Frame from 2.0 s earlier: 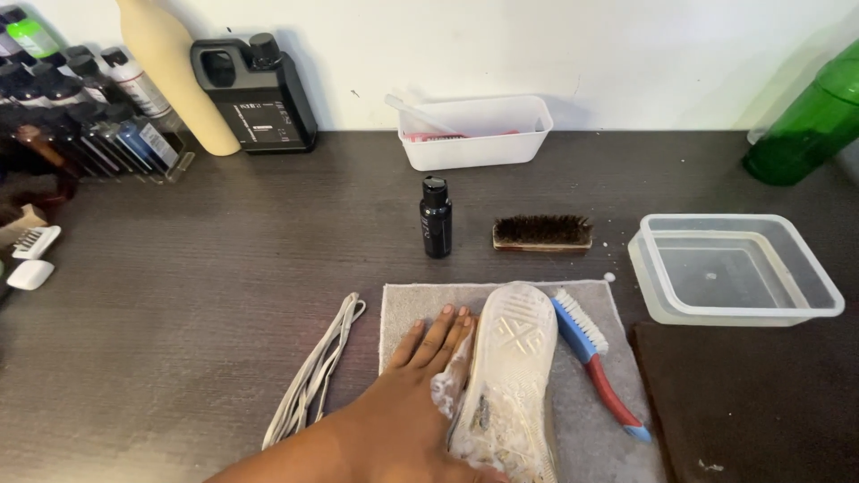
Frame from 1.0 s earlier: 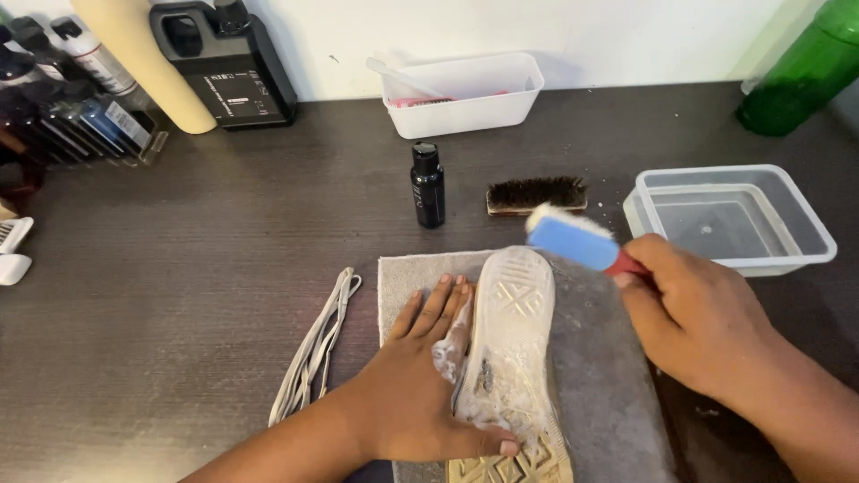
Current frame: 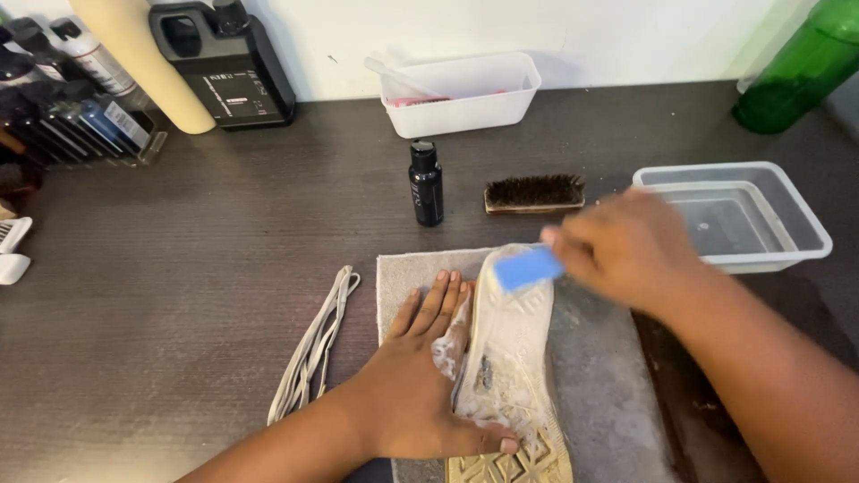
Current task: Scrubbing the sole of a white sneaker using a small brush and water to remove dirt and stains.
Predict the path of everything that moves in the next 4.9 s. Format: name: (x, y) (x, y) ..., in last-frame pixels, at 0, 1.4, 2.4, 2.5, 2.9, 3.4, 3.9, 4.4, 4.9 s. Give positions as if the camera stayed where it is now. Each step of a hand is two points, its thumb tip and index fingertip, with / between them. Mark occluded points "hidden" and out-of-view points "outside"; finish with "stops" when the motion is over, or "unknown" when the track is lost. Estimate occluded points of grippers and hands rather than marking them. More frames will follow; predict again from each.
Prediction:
blue and red scrub brush: (553, 260) (532, 317) (566, 279) (548, 327) (542, 354) (556, 317) (565, 276) (546, 357) (555, 316)
left hand: (514, 449)/(475, 281) (514, 448)/(477, 281) (515, 456)/(505, 294) stops
right hand: (552, 247)/(582, 268) (519, 277)/(540, 290) (544, 260)/(559, 269) (535, 289)/(554, 302) (529, 300)/(546, 319) (541, 281)/(560, 298) (544, 245)/(569, 260) (529, 305)/(547, 323) (540, 281)/(556, 295)

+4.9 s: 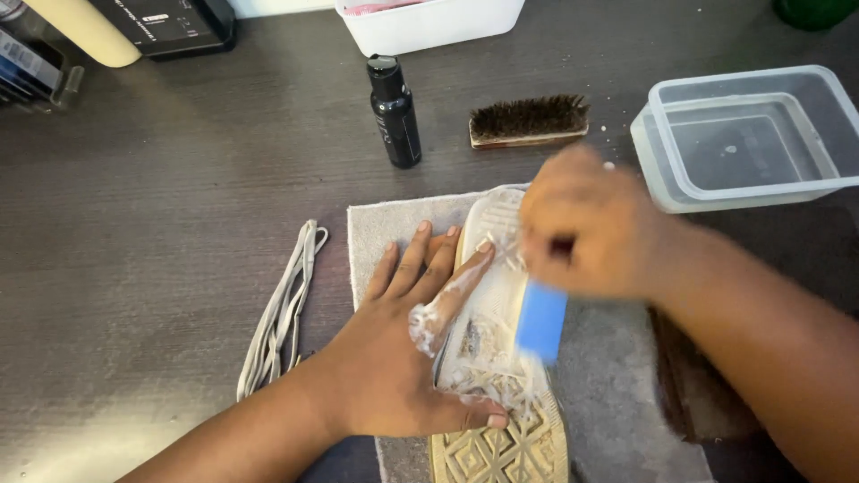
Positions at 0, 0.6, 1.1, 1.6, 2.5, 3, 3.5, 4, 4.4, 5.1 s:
blue and red scrub brush: (546, 288) (546, 286) (544, 323) (567, 239) (545, 306) (548, 305) (560, 210) (507, 262) (491, 286) (530, 227)
left hand: (500, 427)/(488, 250) (501, 431)/(489, 252) (500, 431)/(486, 250) (502, 429)/(488, 252) (500, 430)/(489, 252) (499, 431)/(479, 246) (499, 430)/(462, 234) stops
right hand: (531, 234)/(550, 250) (539, 222)/(558, 250) (526, 259)/(546, 280) (550, 202)/(570, 217) (542, 234)/(562, 257) (533, 246)/(556, 259) (549, 173)/(564, 185) (510, 203)/(528, 218) (500, 223)/(518, 240) (530, 186)/(547, 200)

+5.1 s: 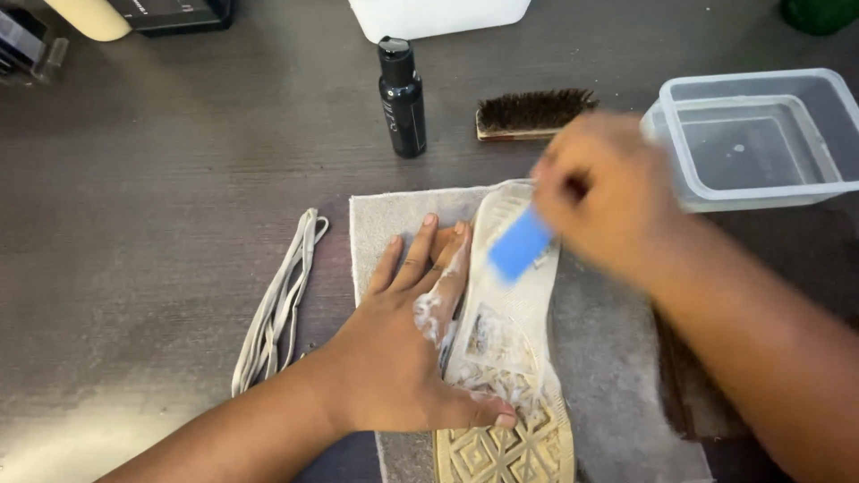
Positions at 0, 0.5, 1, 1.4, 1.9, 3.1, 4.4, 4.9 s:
blue and red scrub brush: (540, 223) (491, 329) (532, 269) (538, 262) (542, 248) (511, 293) (525, 275) (574, 203)
right hand: (542, 181)/(559, 196) (484, 266)/(515, 280) (520, 216)/(545, 235) (529, 208)/(554, 229) (538, 205)/(559, 224) (515, 230)/(534, 256) (518, 225)/(537, 240) (561, 170)/(573, 182)

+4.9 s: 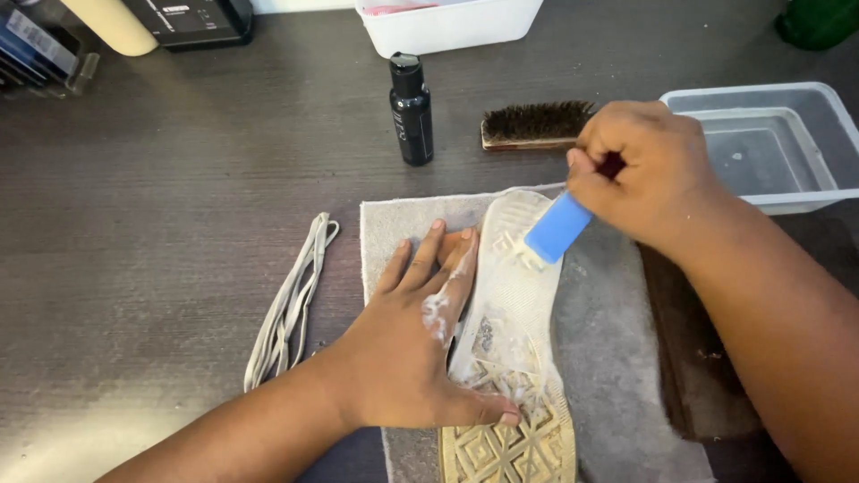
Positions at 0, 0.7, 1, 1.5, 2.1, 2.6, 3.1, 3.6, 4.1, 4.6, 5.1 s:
blue and red scrub brush: (574, 208) (571, 218) (551, 288) (559, 272) outside (777, 135) (759, 148) (762, 151) (767, 150) (792, 135) (844, 108)
left hand: (510, 425)/(475, 231) (510, 427)/(477, 234) (507, 427)/(478, 233) (508, 426)/(474, 233) (507, 419)/(484, 234) (489, 403)/(471, 238) (478, 365)/(470, 241) (482, 360)/(463, 236) (486, 391)/(461, 233) (485, 347)/(464, 236) (493, 337)/(470, 232)
right hand: (562, 177)/(573, 187) (558, 184)/(576, 200) (541, 242)/(561, 259) (549, 222)/(584, 239) (842, 117)/outside (766, 156)/(783, 115) (758, 163)/(760, 145) (758, 163)/(761, 148) (761, 164)/(766, 148) (781, 149)/(793, 126) (834, 126)/(853, 84)

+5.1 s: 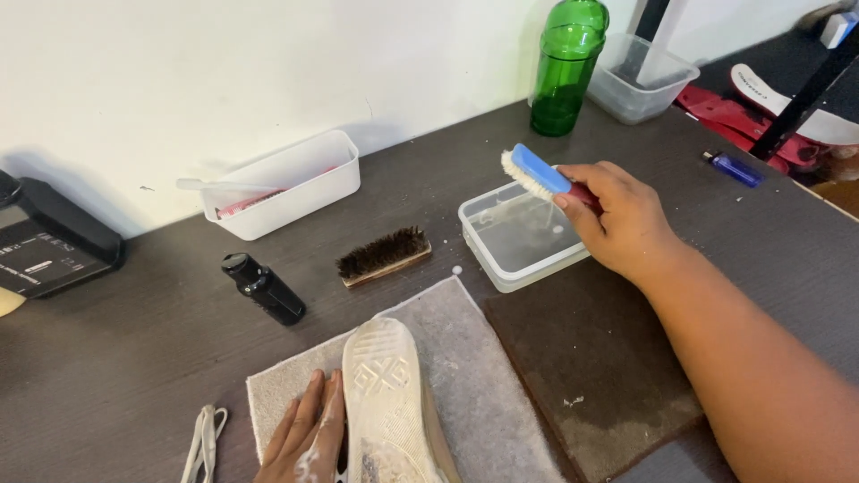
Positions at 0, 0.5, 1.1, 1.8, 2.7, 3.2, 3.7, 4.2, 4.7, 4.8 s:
left hand: (393, 466)/(342, 372) (398, 466)/(343, 371) (382, 464)/(344, 377) outside/(343, 374) outside/(343, 373) outside/(344, 374) outside/(343, 375) outside/(344, 371) outside/(342, 374) outside/(342, 375)
right hand: (564, 200)/(563, 170) (565, 198)/(565, 168) (564, 197)/(564, 169) (564, 196)/(565, 169) (563, 198)/(563, 168) (572, 192)/(572, 166) (571, 194)/(601, 131) (567, 198)/(579, 153) (561, 203)/(570, 155) (565, 199)/(582, 144)

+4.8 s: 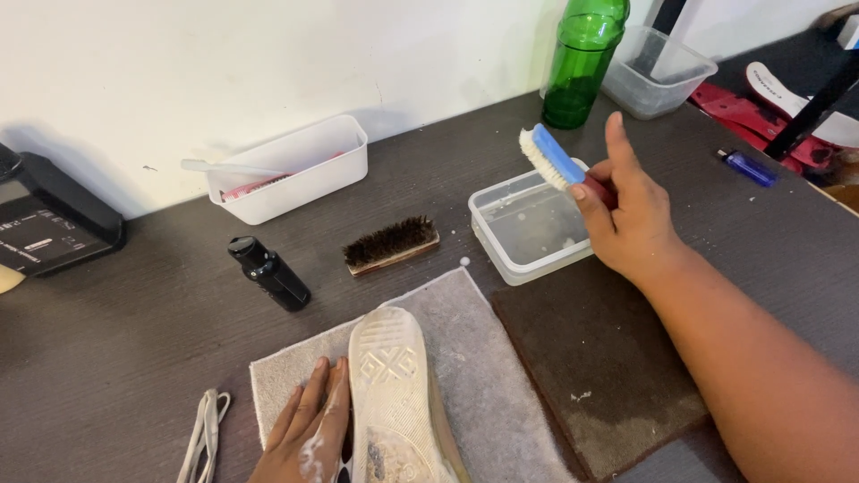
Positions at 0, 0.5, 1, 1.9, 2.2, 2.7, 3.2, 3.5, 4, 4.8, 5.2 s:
blue and red scrub brush: (580, 178) (573, 181) (567, 182) (558, 186) (597, 171) (561, 193) (416, 321) (397, 355) (417, 359) (429, 354) (426, 329)
left hand: (405, 480)/(347, 363) (408, 480)/(348, 362) (411, 482)/(349, 360) outside/(348, 360) outside/(349, 359) outside/(347, 363) outside/(334, 368) outside/(338, 374) outside/(341, 371) outside/(340, 369) outside/(341, 371)
right hand: (580, 191)/(600, 134) (573, 194)/(582, 148) (578, 190)/(576, 153) (579, 197)/(576, 159) (586, 190)/(588, 147) (560, 210)/(554, 174) (440, 334)/(395, 310) (423, 366)/(379, 340) (430, 375)/(391, 358) (436, 374)/(409, 347) (432, 356)/(410, 328)

